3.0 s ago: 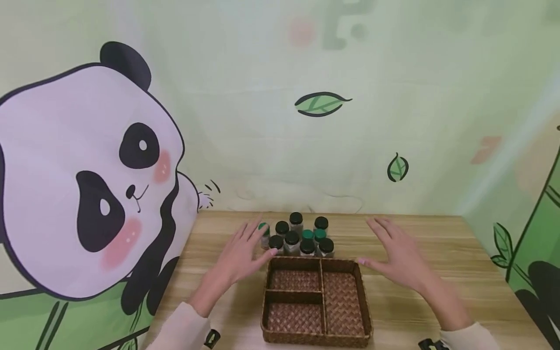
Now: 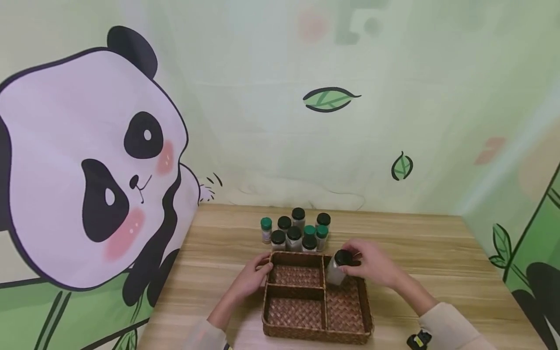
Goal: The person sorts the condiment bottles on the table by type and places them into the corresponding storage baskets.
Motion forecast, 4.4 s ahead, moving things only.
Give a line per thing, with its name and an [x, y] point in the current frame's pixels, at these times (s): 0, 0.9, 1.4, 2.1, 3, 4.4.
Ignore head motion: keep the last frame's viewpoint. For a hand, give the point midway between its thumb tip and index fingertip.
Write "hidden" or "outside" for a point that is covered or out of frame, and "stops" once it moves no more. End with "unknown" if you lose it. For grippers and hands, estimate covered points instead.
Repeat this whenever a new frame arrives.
right hand: [332, 253] [322, 261] [321, 259] [321, 259] [324, 244] [318, 230]

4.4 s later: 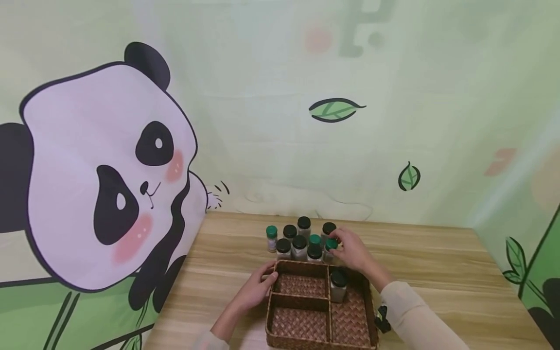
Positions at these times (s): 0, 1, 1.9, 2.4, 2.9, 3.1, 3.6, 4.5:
small green-capped spice bottle: [330, 250] [325, 285] [314, 313] stops
black-capped spice jar: [328, 230] [328, 230] [328, 230] [328, 230] [328, 230] [328, 230] [328, 230] [330, 245]
right hand: [323, 239] [319, 269] [306, 298] [305, 299] [310, 281] [319, 249] [323, 218] [321, 234]

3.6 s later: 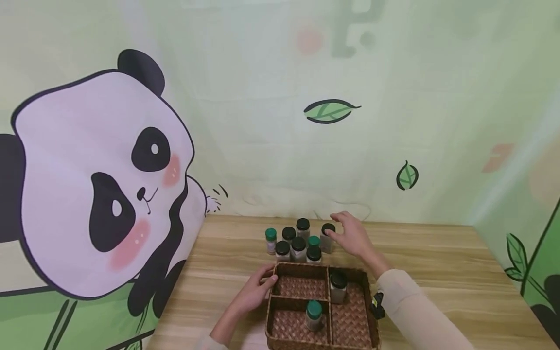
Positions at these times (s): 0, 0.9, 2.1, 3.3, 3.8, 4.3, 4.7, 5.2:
black-capped spice jar: [327, 237] [328, 246] [359, 250] [319, 281] stops
right hand: [322, 219] [320, 235] [350, 235] [309, 265] [308, 268] [308, 248] stops

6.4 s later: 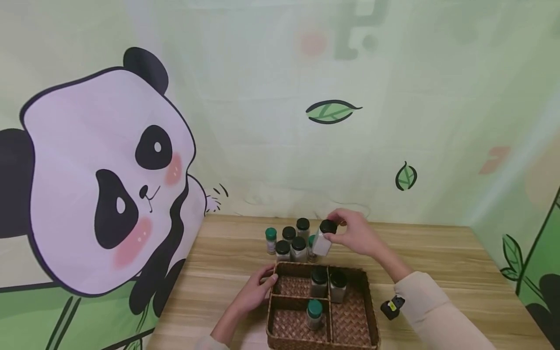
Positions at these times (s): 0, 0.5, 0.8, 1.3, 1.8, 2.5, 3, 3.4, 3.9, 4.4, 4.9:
black-capped jar of white seasoning: [324, 238] [352, 252] [361, 269] [356, 286] stops
small green-capped spice bottle: [312, 245] [312, 245] [312, 245] [312, 245] [312, 245] [312, 245] [312, 245] [314, 248] [319, 250] [320, 245] [302, 273]
right hand: [318, 225] [343, 239] [350, 256] [345, 272] [344, 272] [327, 243] [310, 232] [305, 237] [310, 239] [311, 234] [294, 260]

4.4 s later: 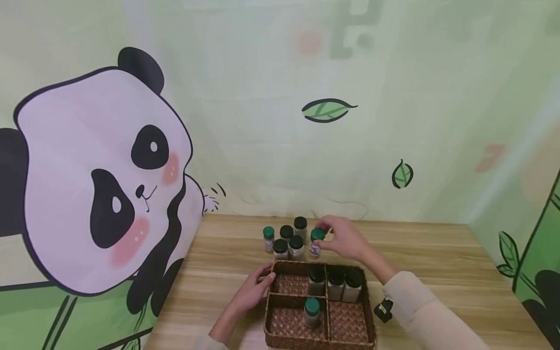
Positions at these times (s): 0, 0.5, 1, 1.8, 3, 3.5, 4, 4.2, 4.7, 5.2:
small green-capped spice bottle: [316, 243] [298, 271] [293, 298] [295, 311] stops
right hand: [308, 232] [291, 259] [285, 283] [287, 296] [321, 254] [351, 249] [347, 257] [348, 260] [352, 265] [352, 266]

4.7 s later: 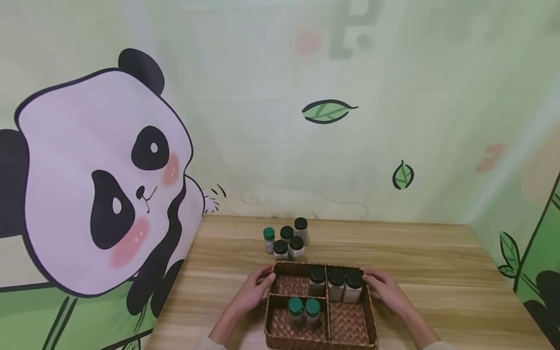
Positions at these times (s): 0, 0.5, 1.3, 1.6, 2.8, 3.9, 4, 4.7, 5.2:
black-capped jar of white seasoning: [281, 251] [281, 251] [281, 250] [280, 250] [308, 263] [340, 300] stops
left hand: [272, 262] [272, 261] [280, 240] [280, 240] [300, 235] [337, 282] [337, 283] [338, 289] [336, 290]

